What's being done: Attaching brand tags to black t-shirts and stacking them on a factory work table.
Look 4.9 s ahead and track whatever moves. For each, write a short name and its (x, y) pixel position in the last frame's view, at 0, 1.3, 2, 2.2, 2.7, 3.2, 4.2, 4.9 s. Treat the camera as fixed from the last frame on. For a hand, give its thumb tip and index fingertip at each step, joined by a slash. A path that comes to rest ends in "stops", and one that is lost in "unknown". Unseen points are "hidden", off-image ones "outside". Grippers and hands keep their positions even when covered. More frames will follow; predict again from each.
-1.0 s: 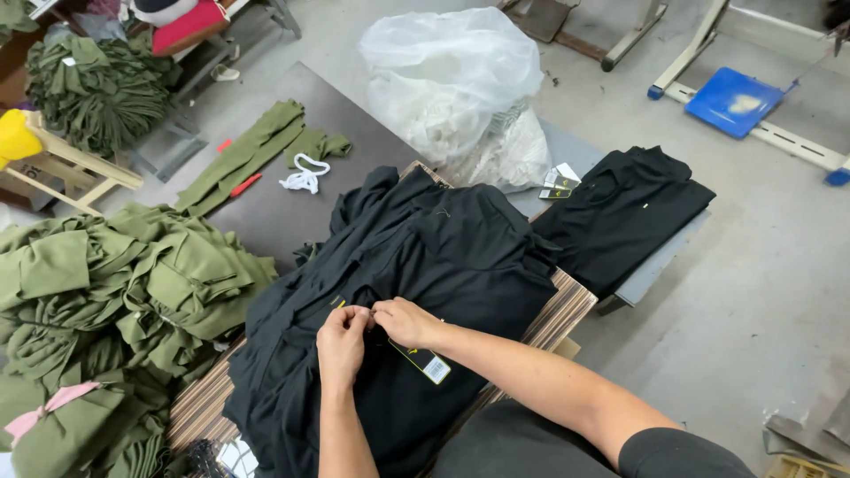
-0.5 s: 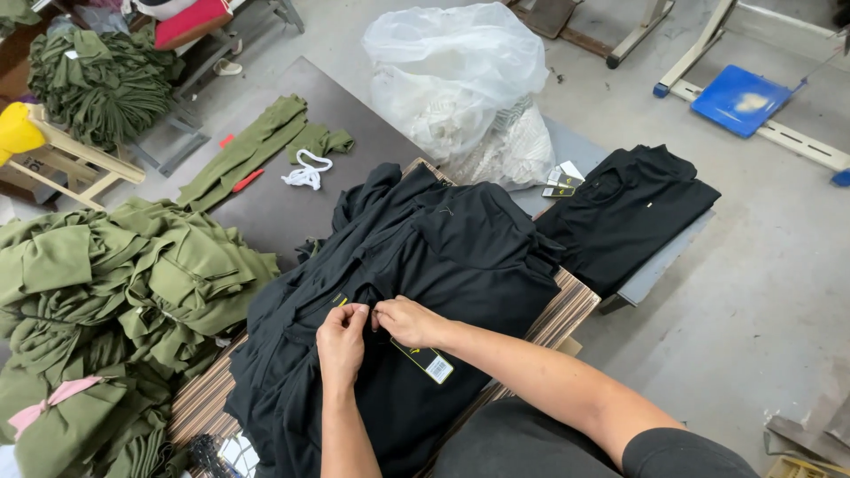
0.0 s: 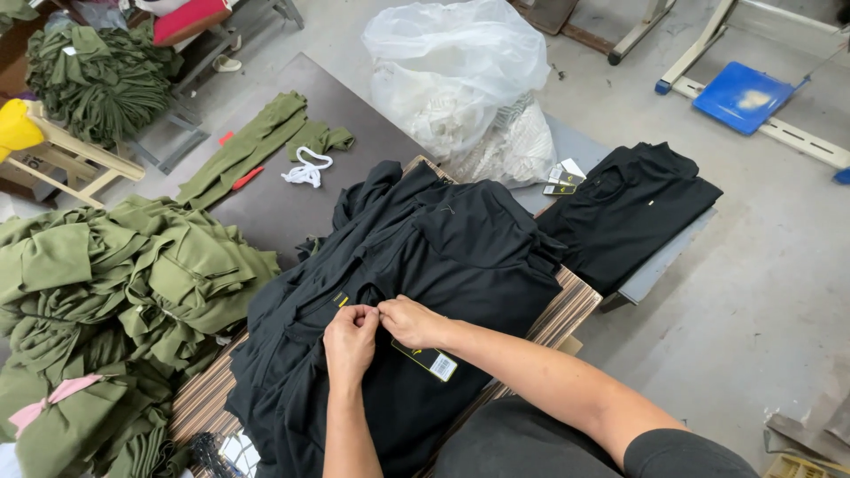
black t-shirt: (417, 365) (435, 340) (435, 339) (434, 336) (435, 329) (495, 347) (683, 89) (642, 199)
black and yellow brand tag: (426, 357) (427, 349) (420, 348) (420, 348) (420, 334) (465, 357) hidden (589, 188)
left hand: (374, 310)/(374, 314) (381, 310)/(377, 310) outside outside outside outside (559, 156)/(544, 167) (651, 345)/(635, 351)
right hand: (382, 320)/(385, 326) (383, 313)/(381, 325) (543, 288)/(545, 282) (541, 274)/(548, 274) (549, 271)/(554, 264) (620, 266)/(591, 256) outside (810, 251)/(827, 258)

